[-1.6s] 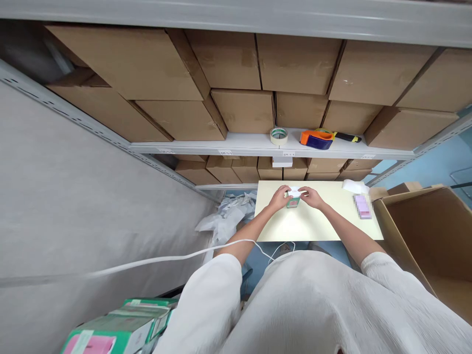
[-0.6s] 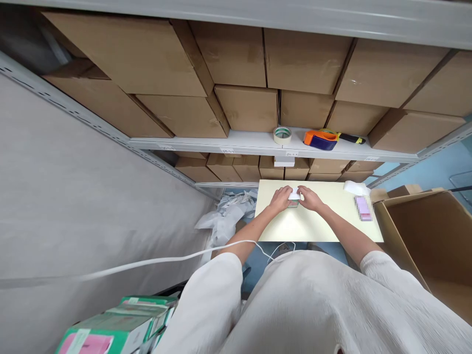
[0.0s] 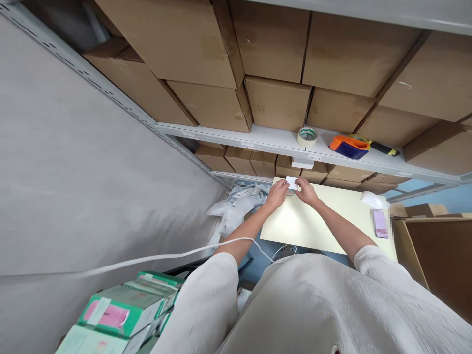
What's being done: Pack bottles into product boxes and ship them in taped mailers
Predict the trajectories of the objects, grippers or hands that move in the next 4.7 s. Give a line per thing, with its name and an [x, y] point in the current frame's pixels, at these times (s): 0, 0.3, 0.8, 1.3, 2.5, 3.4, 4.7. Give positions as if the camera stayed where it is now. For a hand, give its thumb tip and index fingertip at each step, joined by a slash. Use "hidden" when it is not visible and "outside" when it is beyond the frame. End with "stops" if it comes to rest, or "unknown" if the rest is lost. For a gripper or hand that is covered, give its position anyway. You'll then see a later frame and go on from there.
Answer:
small green and white product box: [292, 186] [286, 182] [284, 178] [282, 174] [286, 178] stops
orange and blue tape dispenser: [350, 147] [350, 147] [350, 147] [350, 147] [366, 185] [366, 221] [374, 223]
left hand: [285, 190]/[292, 186] [280, 188]/[285, 181] [278, 187]/[284, 177] [287, 185]/[294, 176] [324, 205]/[330, 201] [332, 216]/[337, 212] [316, 218]/[319, 211]
right hand: [296, 190]/[294, 185] [289, 185]/[287, 180] [289, 182]/[285, 176] [300, 181]/[298, 168] [361, 196]/[364, 191] [360, 227]/[363, 225] [340, 205]/[336, 203]

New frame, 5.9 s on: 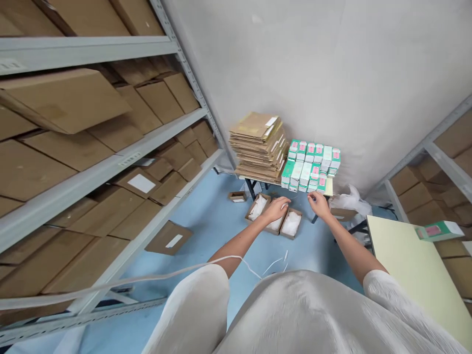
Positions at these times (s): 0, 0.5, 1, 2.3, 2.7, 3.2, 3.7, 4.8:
brown cardboard mailer box: [254, 124] [254, 124] [254, 124] [252, 126] [250, 125] [253, 125] [287, 135] [407, 243]
left hand: [287, 206]/[292, 204] [259, 184]/[264, 181] [248, 164]/[253, 160] [245, 139]/[249, 135] [243, 134]/[248, 133] [242, 134]/[253, 130] [275, 147]/[286, 145] [389, 243]/[406, 256]
right hand: [309, 197]/[307, 199] [279, 172]/[278, 174] [266, 150]/[264, 151] [253, 142]/[255, 138] [252, 138]/[252, 133] [258, 135]/[255, 128] [280, 150]/[281, 142] [402, 261]/[401, 250]

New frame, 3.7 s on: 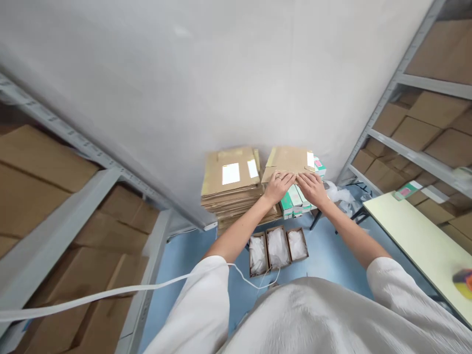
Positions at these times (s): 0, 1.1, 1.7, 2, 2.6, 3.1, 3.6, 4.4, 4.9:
brown cardboard mailer box: [289, 164] [423, 211] [432, 209] [432, 213] [431, 223] [424, 223] [422, 221] [415, 220] [416, 222]
left hand: [290, 184]/[299, 177] [410, 218]/[425, 221] [415, 214]/[428, 221] [413, 216]/[423, 220] [410, 219]/[414, 221] [404, 224]/[406, 227] [402, 223]/[404, 221] [396, 218]/[400, 216] [403, 214]/[402, 208]
right hand: [298, 186]/[293, 176] [427, 227]/[420, 219] [428, 225]/[423, 218] [424, 228]/[420, 224] [438, 233]/[435, 231] [422, 237]/[423, 234] [415, 230]/[417, 233] [424, 238]/[430, 240] unknown

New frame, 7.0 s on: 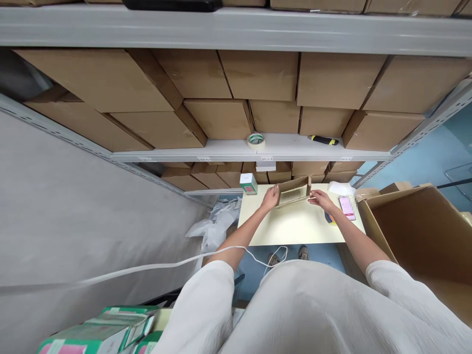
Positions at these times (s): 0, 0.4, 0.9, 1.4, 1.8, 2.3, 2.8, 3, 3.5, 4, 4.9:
brown cardboard mailer box: [293, 192] [288, 194] [287, 197] [288, 199] [289, 198] [289, 198] [291, 198] [291, 200] [293, 201] [292, 208] [293, 207]
left hand: [278, 191]/[278, 185] [275, 191]/[275, 190] [270, 189]/[270, 187] [273, 199]/[272, 189] [271, 201]/[275, 191] [275, 195]/[275, 191] [276, 196]/[276, 191] [278, 198]/[277, 192] [279, 200]/[279, 194] [279, 207]/[280, 201] [280, 206]/[284, 201]
right hand: [311, 192]/[310, 194] [307, 195]/[307, 193] [303, 198]/[302, 194] [303, 198]/[303, 186] [307, 193]/[302, 192] [304, 193]/[302, 192] [304, 196]/[303, 191] [305, 198]/[304, 193] [307, 200]/[306, 194] [305, 204]/[304, 198] [325, 212]/[329, 208]

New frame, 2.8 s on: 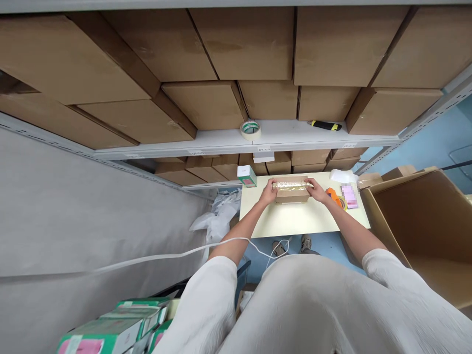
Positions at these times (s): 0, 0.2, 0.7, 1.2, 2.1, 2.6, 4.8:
orange and blue tape dispenser: [335, 199] [335, 199] [335, 199] [335, 199] [336, 197] [332, 194] [295, 192]
brown cardboard mailer box: [291, 190] [292, 192] [294, 193] [292, 200] [296, 198] [295, 198] [289, 206]
left hand: [276, 189]/[276, 183] [278, 190]/[277, 185] [279, 192]/[279, 186] [280, 199]/[280, 193] [281, 198]/[284, 193] [281, 198]/[285, 193] unknown
right hand: [305, 188]/[304, 182] [306, 190]/[305, 184] [308, 191]/[307, 185] [307, 195]/[305, 189] [326, 202]/[331, 198] [334, 199]/[337, 195] [303, 198]/[305, 190]

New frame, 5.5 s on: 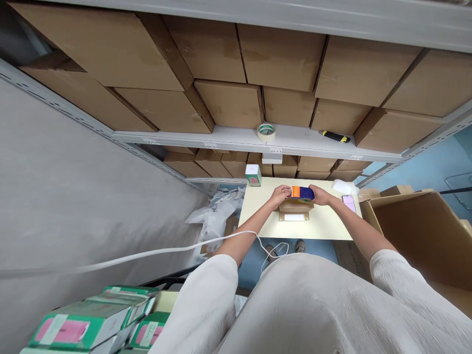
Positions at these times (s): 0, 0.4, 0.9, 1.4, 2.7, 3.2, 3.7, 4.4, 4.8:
orange and blue tape dispenser: [303, 193] [302, 194] [298, 193] [309, 192] [307, 193] [307, 193] [307, 193] [309, 195] [314, 195]
left hand: [293, 193]/[291, 189] [290, 194]/[287, 187] [285, 193]/[279, 185] [270, 194]/[264, 187] [278, 200]/[275, 194] [279, 197]/[275, 192] unknown
right hand: [309, 201]/[309, 194] [310, 202]/[308, 195] [308, 201]/[305, 193] [321, 199]/[316, 192] [319, 197]/[315, 192] [319, 197]/[315, 192] [318, 197]/[314, 192] [323, 198]/[317, 194] [329, 200]/[322, 195]

